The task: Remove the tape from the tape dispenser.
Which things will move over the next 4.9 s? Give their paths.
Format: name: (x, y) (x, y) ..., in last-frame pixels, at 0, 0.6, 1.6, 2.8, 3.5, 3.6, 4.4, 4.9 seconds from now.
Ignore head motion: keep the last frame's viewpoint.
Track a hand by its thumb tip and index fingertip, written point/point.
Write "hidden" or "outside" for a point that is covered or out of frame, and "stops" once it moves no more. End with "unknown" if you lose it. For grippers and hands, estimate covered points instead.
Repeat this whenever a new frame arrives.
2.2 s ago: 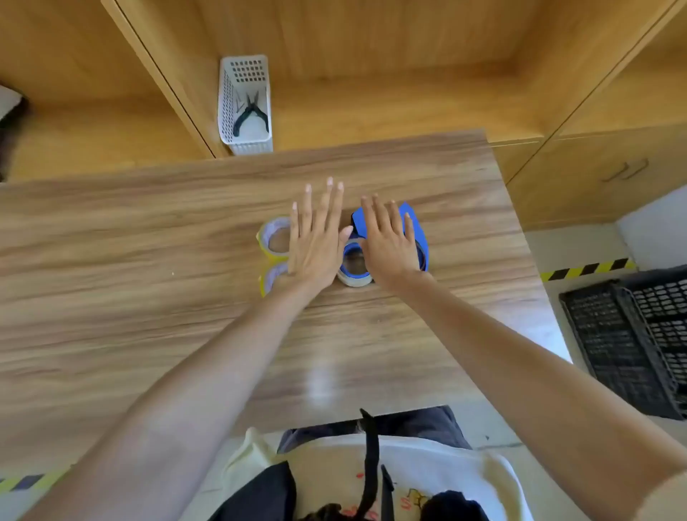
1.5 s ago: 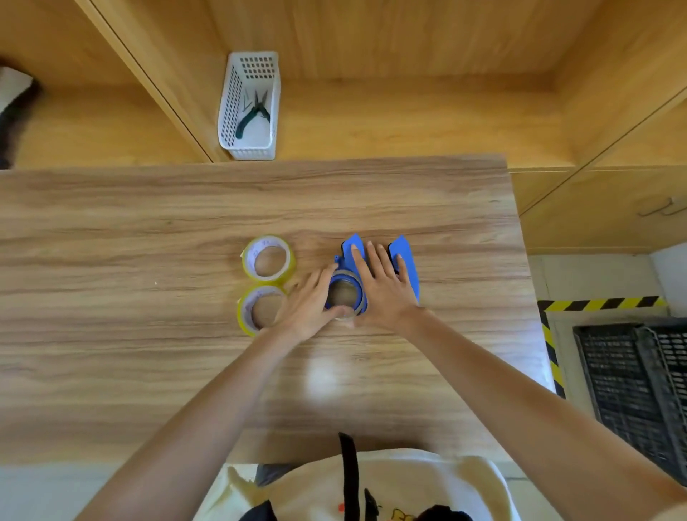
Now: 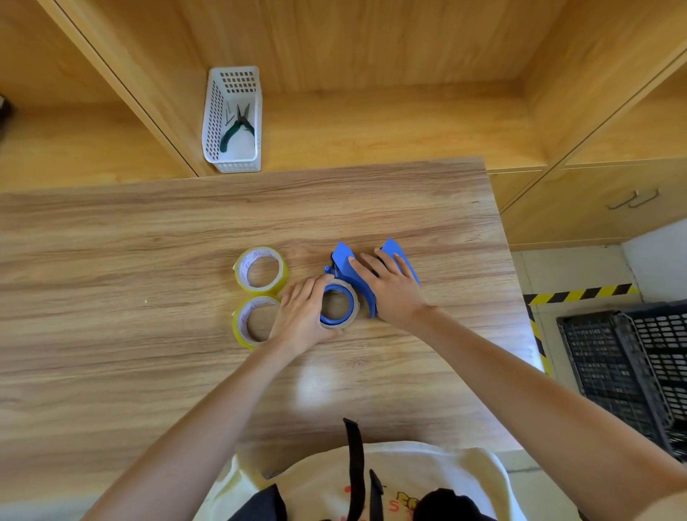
blue tape dispenser: (348, 275) (338, 286) (337, 288) (338, 280) stops
blue tape dispenser: (399, 263) (399, 263) (399, 263) (397, 276) (404, 277) (404, 278) (411, 289) (412, 281)
thin clear tape roll: (336, 304) (319, 356) (282, 388) (278, 380) stops
clear tape roll with red-printed core: hidden hidden (402, 299) (400, 297) (404, 300) (406, 301) (330, 316) (278, 377)
left hand: (342, 334)/(329, 276) (326, 388)/(313, 324) (284, 365)/(288, 335) (411, 318)/(383, 274) (409, 323)/(393, 273) (413, 324)/(396, 274) (338, 351)/(317, 291) (286, 410)/(266, 347)
right hand: (374, 300)/(356, 252) (370, 287)/(351, 250) (366, 296)/(341, 278) (419, 298)/(400, 258) (447, 293)/(414, 256) (443, 295)/(413, 258) (365, 281)/(362, 262) (344, 297)/(317, 279)

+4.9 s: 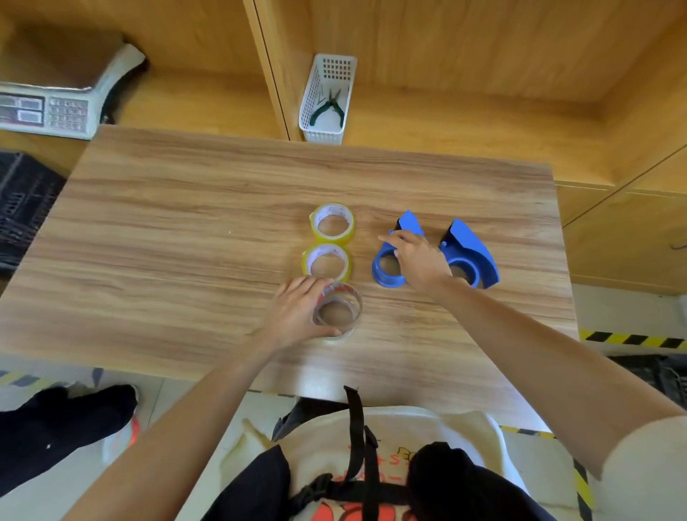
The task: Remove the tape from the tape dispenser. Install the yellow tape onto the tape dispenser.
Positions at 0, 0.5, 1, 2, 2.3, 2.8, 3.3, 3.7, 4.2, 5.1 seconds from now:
blue tape dispenser: (397, 247) (397, 247) (397, 249) (401, 248) (398, 239) (410, 229) (410, 228) (409, 230) (407, 227) (413, 227)
yellow tape roll: (333, 224) (333, 224) (333, 224) (340, 216) (372, 203) (391, 238) (392, 245) (391, 248) (395, 252) (395, 253)
left hand: (342, 333)/(332, 280) (335, 345)/(332, 281) (324, 258)/(332, 241) (343, 229)/(343, 232) (374, 217)/(371, 218) (392, 265)/(389, 262) (397, 269)/(393, 261) (385, 278)/(386, 221) (398, 279)/(379, 230) (348, 289)/(345, 243)
right hand: (406, 255)/(383, 235) (401, 254)/(390, 241) (421, 245)/(401, 212) (425, 244)/(400, 219) (418, 239)/(401, 212) (427, 237)/(408, 204) (429, 240)/(406, 205) (421, 241)/(416, 201) (419, 240)/(418, 205) (439, 234)/(439, 205)

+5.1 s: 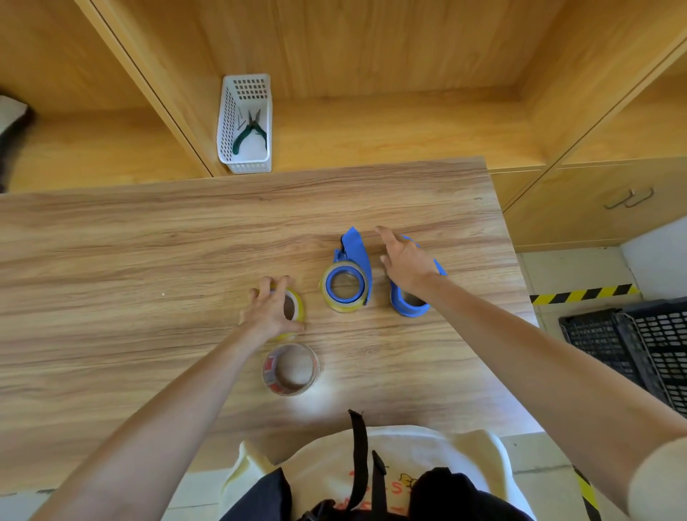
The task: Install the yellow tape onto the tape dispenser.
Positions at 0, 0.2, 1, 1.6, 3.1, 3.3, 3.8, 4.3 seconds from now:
blue tape dispenser: (351, 264) (351, 264) (351, 264) (351, 264) (351, 264) (351, 264) (347, 258) (345, 248)
blue tape dispenser: (414, 284) (414, 277) (418, 267) (420, 266) (413, 270) (407, 273) stops
yellow tape roll: (283, 312) (279, 287) (426, 292) (422, 292) (402, 301) stops
left hand: (304, 333)/(292, 282) (297, 303)/(274, 262) (432, 318)/(417, 266) (429, 314)/(416, 263) (386, 285)/(381, 247) (334, 268)/(329, 246) (328, 284)/(324, 270) (333, 276)/(318, 239)
right hand: (386, 257)/(380, 226) (417, 255)/(408, 227) (428, 285)/(426, 262) (436, 274)/(425, 264) (414, 254)/(406, 223) (373, 258)/(367, 229) (352, 276)/(366, 241) (359, 265)/(365, 238)

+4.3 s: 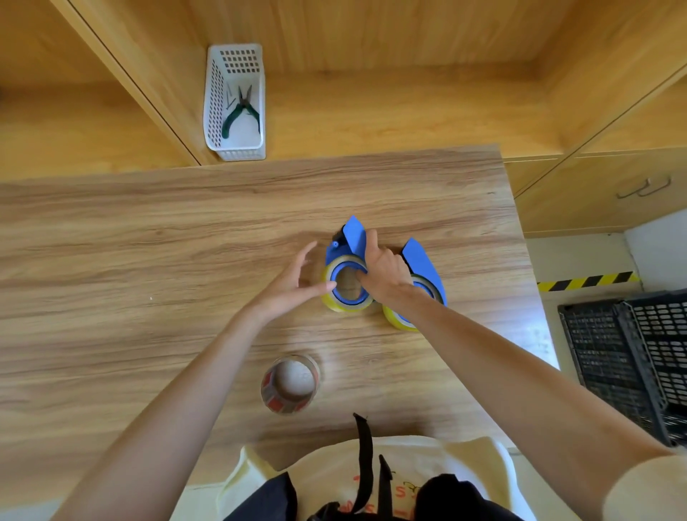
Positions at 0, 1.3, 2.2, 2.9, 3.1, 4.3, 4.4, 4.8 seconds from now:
blue tape dispenser: (349, 256) (382, 314) (377, 352) hidden hidden (371, 331) (371, 332) (372, 351)
yellow tape roll: (348, 284) (339, 307) (345, 314) (334, 328) (331, 327) (347, 319) (347, 320) (346, 326)
left hand: (336, 285)/(318, 242) (359, 359)/(312, 241) (375, 334)/(364, 316) (347, 317)/(345, 321) (343, 306)/(355, 327) (358, 305)/(346, 324) (355, 307)/(346, 326) (358, 321)/(372, 333)
right hand: (363, 270)/(370, 240) (350, 274)/(369, 224) (335, 294)/(361, 242) (351, 285)/(369, 240) (348, 279)/(373, 254) (360, 253)/(378, 268) (361, 254)/(377, 267) (369, 251)/(386, 268)

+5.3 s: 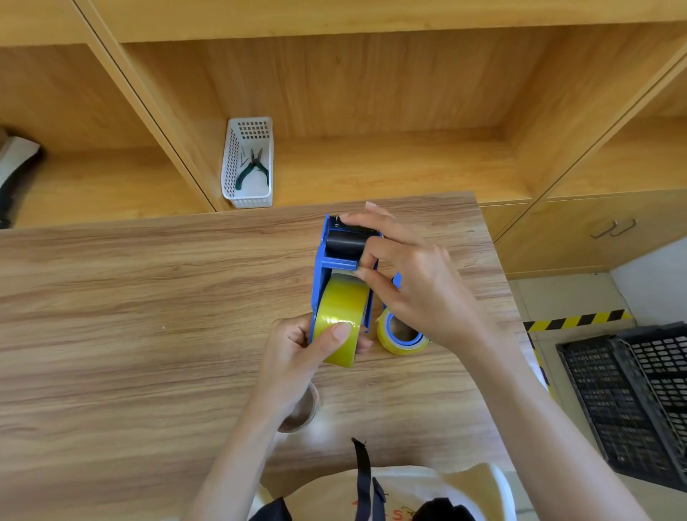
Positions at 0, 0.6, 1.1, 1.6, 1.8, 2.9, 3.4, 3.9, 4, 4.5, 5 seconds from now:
blue tape dispenser: (342, 266) (344, 267) (339, 271) (341, 272) (340, 272) (336, 274) (335, 277) (336, 276) (336, 276) (337, 278) (340, 283)
yellow tape roll: (340, 319) (341, 321) (339, 324) (342, 326) (342, 328) (338, 332) (331, 336) (335, 334) (335, 334) (335, 337) (339, 341)
left hand: (351, 315)/(362, 328) (355, 322)/(361, 331) (342, 299)/(361, 334) (345, 298)/(363, 330) (344, 289)/(365, 335) (352, 326)/(368, 327) (327, 287)/(362, 336) (343, 305)/(368, 330) (344, 308)/(368, 330) (352, 336)/(367, 333) (354, 370)/(366, 337)
right hand: (362, 265)/(374, 276) (365, 266)/(376, 275) (358, 269)/(369, 278) (366, 267)/(376, 278) (364, 268)/(374, 279) (360, 268)/(373, 276) (357, 273)/(368, 278) (361, 258)/(370, 264) (358, 255)/(371, 262) (358, 246)/(363, 253) (359, 239)/(374, 250)

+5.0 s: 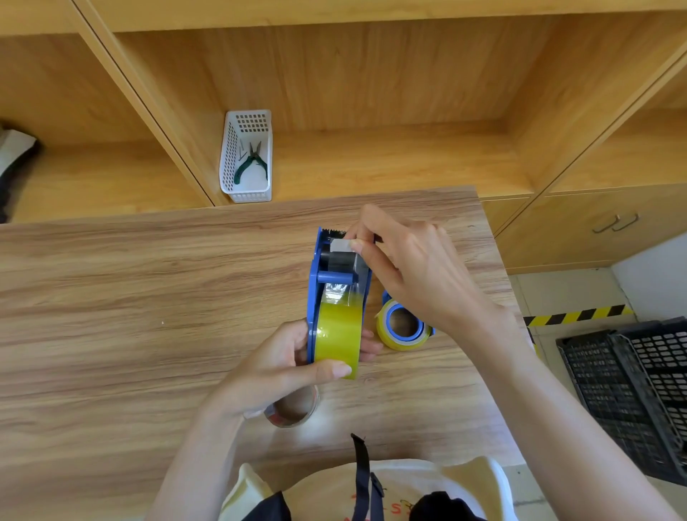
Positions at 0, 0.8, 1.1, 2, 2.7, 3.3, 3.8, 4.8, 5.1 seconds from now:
blue tape dispenser: (338, 279) (343, 279) (342, 280) (346, 289) (342, 292) stops
left hand: (353, 367)/(365, 334) (357, 311)/(368, 339) (350, 338)/(368, 336) (357, 332)/(378, 330) (351, 340)/(369, 343) (349, 369)/(370, 342) (341, 319)/(364, 347) (355, 340)/(366, 339) (357, 339)/(371, 339)
right hand: (357, 235)/(373, 245) (361, 226)/(376, 235) (359, 226)/(374, 235) (361, 216)/(375, 224) (358, 223)/(374, 232) (356, 222)/(371, 230) (364, 211)/(375, 218) (362, 225)/(374, 236) (360, 248)/(373, 257)

